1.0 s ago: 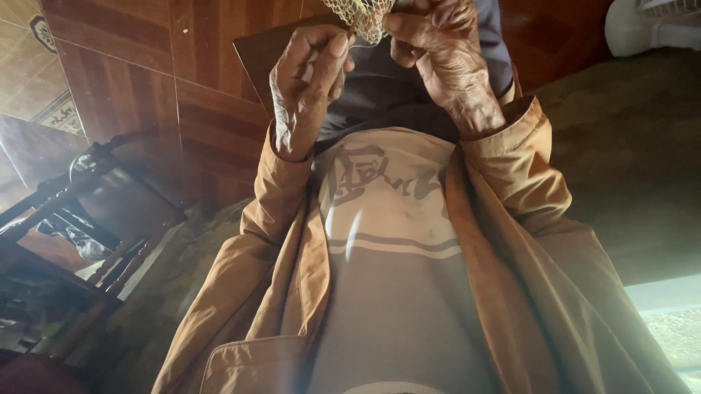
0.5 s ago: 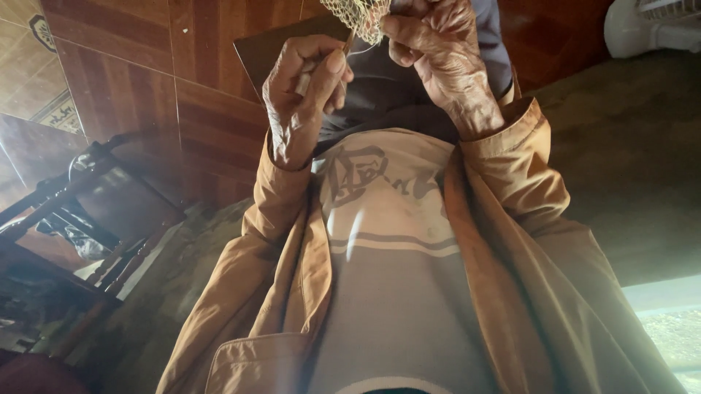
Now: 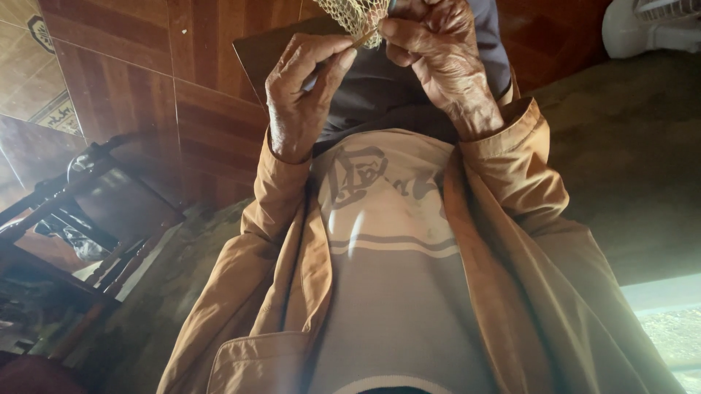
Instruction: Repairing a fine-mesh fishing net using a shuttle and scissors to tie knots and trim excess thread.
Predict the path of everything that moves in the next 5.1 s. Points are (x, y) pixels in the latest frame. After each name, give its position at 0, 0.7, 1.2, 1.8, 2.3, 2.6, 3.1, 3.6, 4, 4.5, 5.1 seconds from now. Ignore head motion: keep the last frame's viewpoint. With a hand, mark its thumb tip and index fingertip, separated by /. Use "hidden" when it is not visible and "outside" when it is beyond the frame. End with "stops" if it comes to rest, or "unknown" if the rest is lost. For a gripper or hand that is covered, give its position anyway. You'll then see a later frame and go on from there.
fine-mesh fishing net: (358, 15) (359, 17) (358, 18) (356, 14) (367, 16) (372, 11) (365, 20) (358, 30) (353, 37) (343, 20) (339, 27)
slim netting shuttle with white thread: (348, 48) (347, 44) (352, 43) (352, 45) (376, 28) (373, 23) (372, 22) (373, 24) (345, 49) (318, 72) (327, 80)
left hand: (352, 56)/(353, 42) (352, 49)/(351, 36) (355, 51)/(354, 37) (361, 45)/(362, 30) (368, 37)/(356, 22) (371, 23)/outside (381, 17)/outside (413, 12)/(412, 6) (387, 37)/(378, 31) (286, 47)/(273, 13) (309, 49)/(306, 28)
right hand: (379, 27)/(398, 9) (381, 27)/(404, 8) (382, 28)/(402, 8) (377, 29)/(390, 8) (375, 29)/(387, 24) (375, 31)/(392, 16) (371, 26)/(384, 10) (371, 37)/(378, 17) (361, 40)/(372, 19) (356, 40)/(381, 24) (357, 45)/(372, 18)

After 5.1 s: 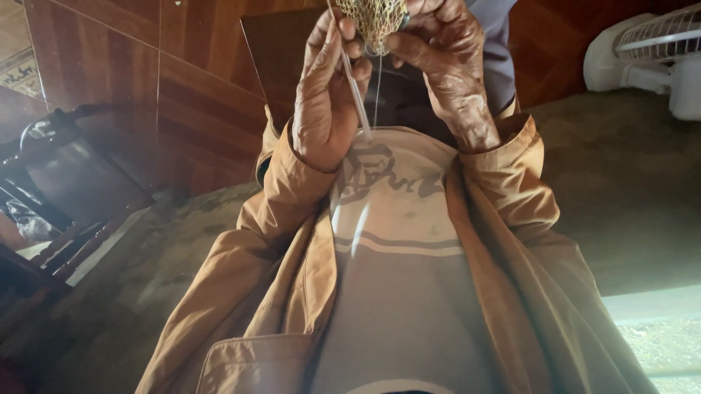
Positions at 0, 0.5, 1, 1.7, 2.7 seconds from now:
fine-mesh fishing net: (372, 20) (379, 21) (386, 22) (390, 24) (397, 24)
slim netting shuttle with white thread: (349, 72) (353, 77) (307, 54) (326, 51) (304, 38)
left hand: (337, 38)/(336, 16) (324, 47)/(315, 28) (265, 63)/(248, 68) (288, 25)/(278, 28) (264, 23)/(260, 32)
right hand: (386, 40)/(407, 16) (389, 37)/(407, 14) (393, 32)/(418, 12) (400, 28)/(424, 14) (411, 30)/outside

